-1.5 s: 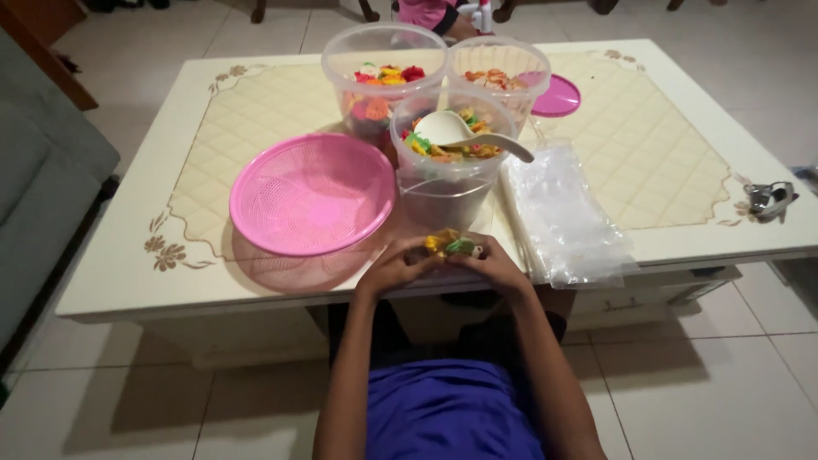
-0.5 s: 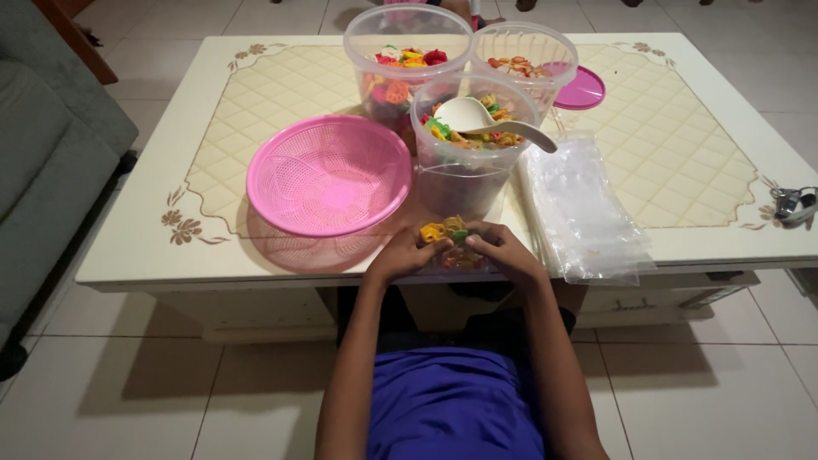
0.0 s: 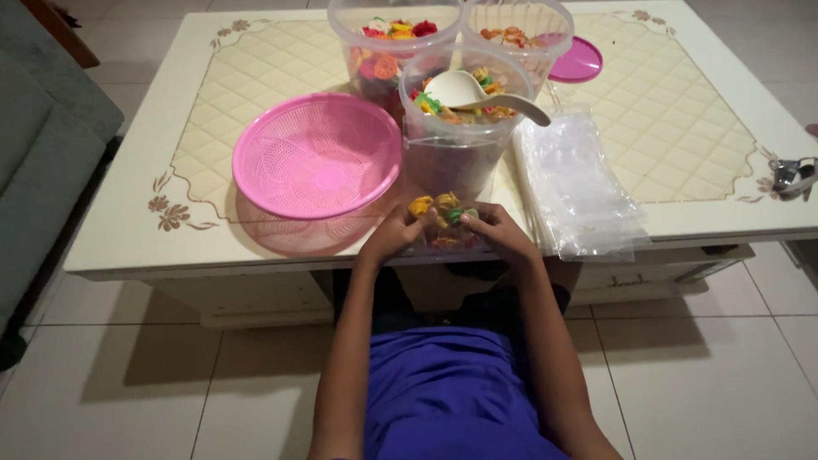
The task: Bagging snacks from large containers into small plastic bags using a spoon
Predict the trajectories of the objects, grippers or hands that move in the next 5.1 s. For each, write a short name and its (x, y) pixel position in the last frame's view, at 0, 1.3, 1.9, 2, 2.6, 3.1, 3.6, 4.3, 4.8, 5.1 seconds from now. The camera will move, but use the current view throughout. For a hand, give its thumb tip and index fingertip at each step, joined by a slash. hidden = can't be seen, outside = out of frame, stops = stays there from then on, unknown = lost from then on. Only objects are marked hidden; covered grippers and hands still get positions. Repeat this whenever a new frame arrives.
left hand: (444, 205)/(438, 225) (453, 236)/(446, 214) (460, 233)/(448, 212) (458, 233)/(450, 211) (456, 233)/(449, 211) (455, 235)/(449, 215) (457, 232)/(451, 208) (454, 229)/(447, 210) (457, 237)/(445, 235) (459, 234)/(441, 224)
right hand: (455, 213)/(452, 220) (449, 223)/(453, 215) (449, 223)/(450, 216) (448, 219)/(452, 218) (447, 220)/(452, 221) (450, 221)/(452, 220) (448, 219)/(453, 221) (451, 222)/(453, 221) (459, 220)/(451, 210) (453, 243)/(458, 234)

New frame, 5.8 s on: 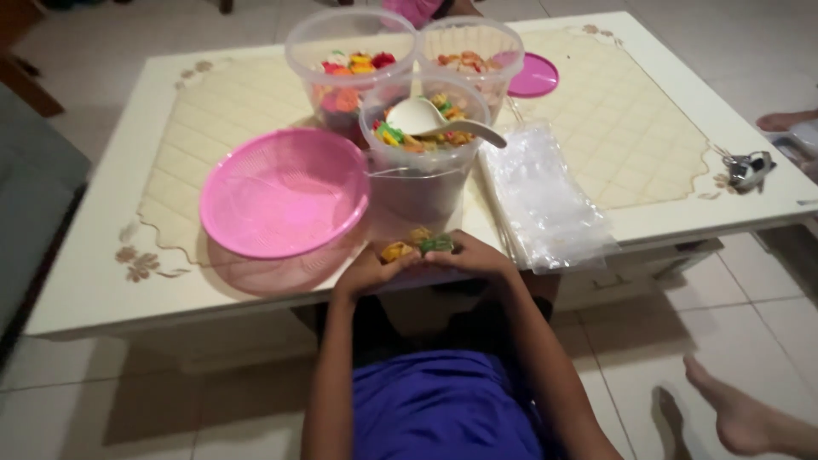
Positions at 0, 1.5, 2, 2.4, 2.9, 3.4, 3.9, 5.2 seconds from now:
clear plastic bag of colorful snacks: (415, 233) (413, 228) (414, 232) (422, 229) (413, 222) (388, 241) (370, 232) (409, 200)
white plastic spoon: (442, 125) (442, 125) (442, 125) (442, 125) (442, 125) (442, 125) (440, 127) (472, 106)
left hand: (423, 257)/(420, 250) (418, 251)/(409, 231) (427, 256)/(420, 243) (428, 257)/(422, 247) (417, 236)/(414, 249) (331, 210)/(368, 197) (358, 192)/(321, 168) (443, 206)/(377, 148)
right hand: (425, 258)/(435, 263) (422, 247)/(424, 251) (420, 245)/(428, 230) (474, 271)/(469, 277) (451, 240)/(456, 224) (443, 248)/(434, 253) (488, 148)/(483, 147) (517, 108)/(533, 129)

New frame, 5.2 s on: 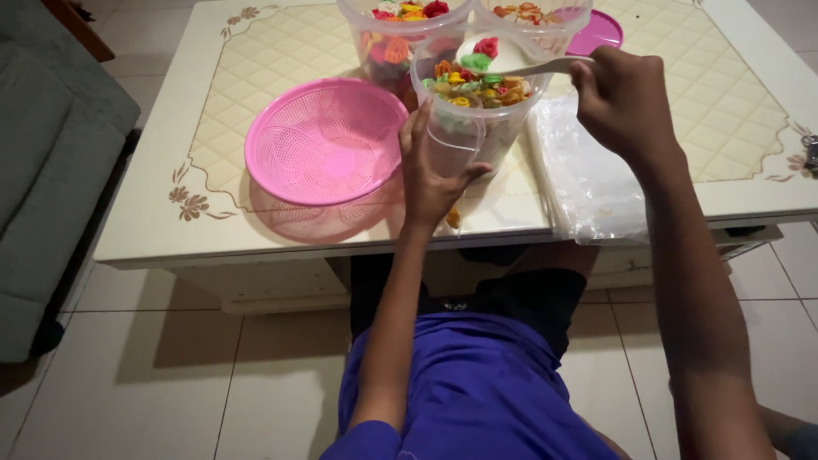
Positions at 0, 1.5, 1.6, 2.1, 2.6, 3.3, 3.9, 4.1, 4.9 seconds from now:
clear plastic bag of colorful snacks: (455, 160) (452, 163) (453, 154) (444, 172) (450, 211) (484, 132) (485, 134) (509, 136) (488, 144)
white plastic spoon: (530, 64) (501, 90) stops
left hand: (489, 169)/(427, 103) (485, 154)/(415, 104) (484, 154)/(415, 105) (462, 162)/(422, 122) (394, 168)/(479, 140) (472, 188)/(474, 164) (485, 175)/(459, 124) (498, 203)/(498, 160) (506, 190)/(506, 165)
right hand: (579, 68)/(594, 91) (550, 108)/(567, 66) (569, 128)/(594, 91) (570, 192)/(566, 189) (497, 264)/(474, 225) (484, 179)/(490, 169) (491, 197)/(502, 190) (495, 192)/(505, 187) (503, 189)/(502, 187)

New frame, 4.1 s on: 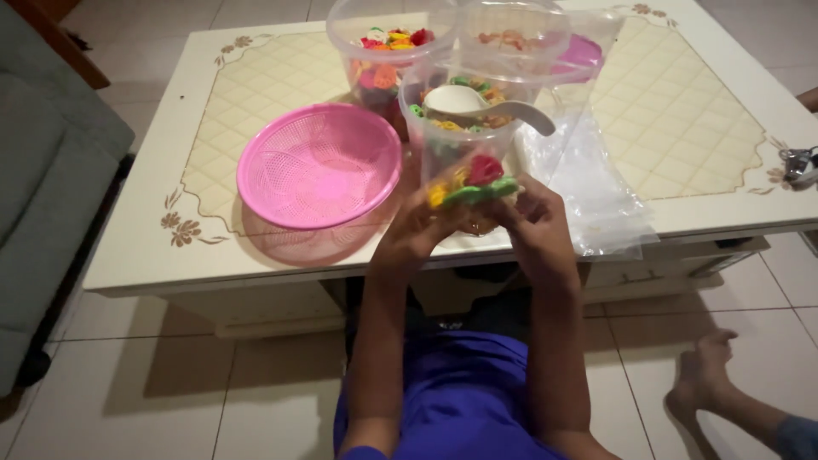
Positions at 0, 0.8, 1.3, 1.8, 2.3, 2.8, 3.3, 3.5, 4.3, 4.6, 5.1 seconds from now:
clear plastic bag of colorful snacks: (492, 147) (473, 155) (476, 163) (422, 217) (391, 182) (404, 176) (430, 173) (431, 171) (431, 181) (425, 176) (425, 165)
white plastic spoon: (486, 109) (486, 109) (486, 109) (486, 109) (486, 109) (486, 109) (486, 109) (486, 109) (486, 109) (486, 109) (495, 86)
left hand: (484, 211)/(482, 170) (491, 199)/(491, 175) (485, 197)/(489, 164) (334, 187)/(414, 123) (415, 168)/(358, 122) (432, 162)/(383, 132) (475, 196)/(395, 129) (464, 191)/(403, 131) (441, 160)/(392, 135) (442, 161)/(396, 133) (455, 175)/(392, 127)
right hand: (481, 201)/(491, 196) (490, 198)/(489, 196) (493, 192)/(492, 187) (451, 234)/(447, 226) (466, 200)/(466, 196) (478, 191)/(468, 196) (477, 193)/(468, 196) (476, 193)/(466, 194) (484, 185)/(475, 186) (542, 144)/(556, 125) (536, 103)/(525, 92)

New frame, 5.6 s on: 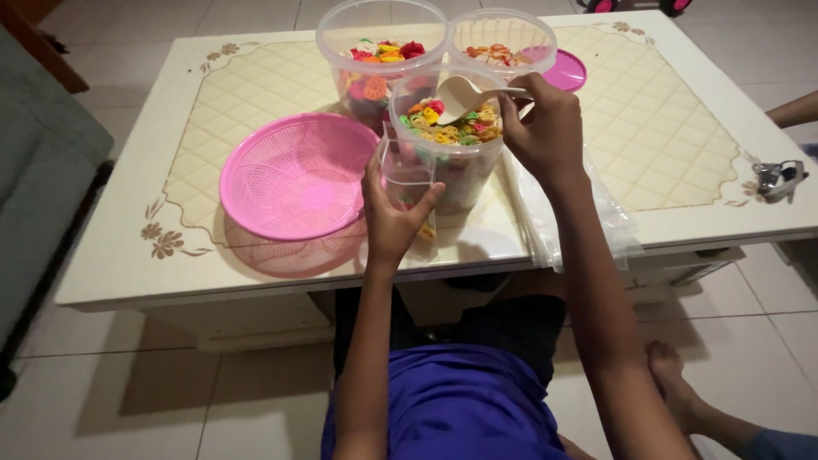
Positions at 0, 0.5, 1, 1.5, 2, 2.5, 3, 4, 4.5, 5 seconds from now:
clear plastic bag of colorful snacks: (413, 181) (413, 179) (414, 178) (414, 190) (428, 188) (403, 213) (395, 184) (446, 157) (478, 109) (448, 137)
white plastic spoon: (478, 97) (480, 100) (501, 96) (482, 123) (464, 127) stops
left hand: (438, 187)/(381, 142) (439, 188)/(383, 144) (439, 184)/(383, 143) (441, 185)/(382, 143) (454, 196)/(399, 149) (360, 207)/(341, 141) (384, 206)/(400, 166) (437, 214)/(424, 166) (458, 167)/(450, 112) (443, 185)/(426, 145)
right hand: (503, 98)/(508, 94) (554, 76)/(539, 104) (593, 82)/(571, 97) (556, 141)/(546, 133) (500, 142)/(508, 131) (518, 140)/(499, 148) (425, 241)/(440, 213) (447, 211)/(458, 211) (467, 177)/(464, 187) (460, 196)/(462, 189)

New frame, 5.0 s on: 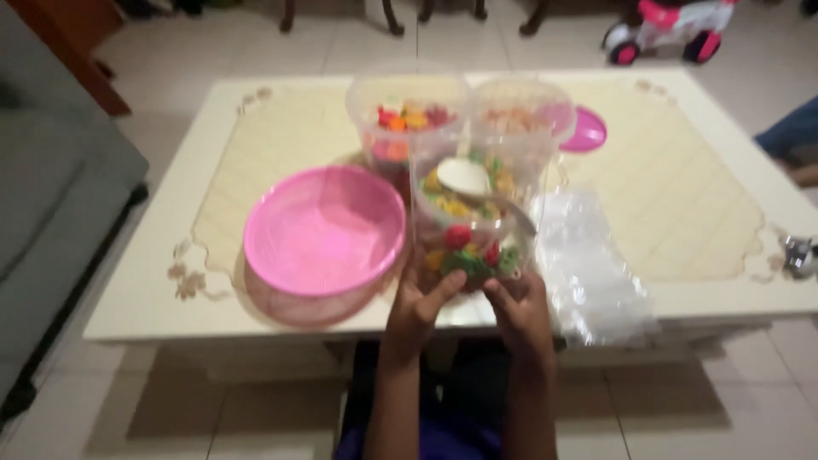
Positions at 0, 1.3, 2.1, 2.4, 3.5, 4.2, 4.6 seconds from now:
clear plastic bag of colorful snacks: (470, 220) (468, 243) (488, 258) (470, 265) (467, 265) (442, 258) (434, 266)
left hand: (463, 274)/(448, 228) (462, 326)/(459, 320) (466, 304)/(460, 324) (463, 318)/(451, 333) (447, 309)/(440, 326) (443, 299)/(441, 290) (444, 297)/(432, 292)
right hand: (479, 276)/(482, 266) (459, 324)/(461, 297) (473, 313)/(479, 295) (477, 320)/(481, 315) (451, 331)/(467, 338) (456, 308)/(469, 318) (449, 322)/(463, 324)

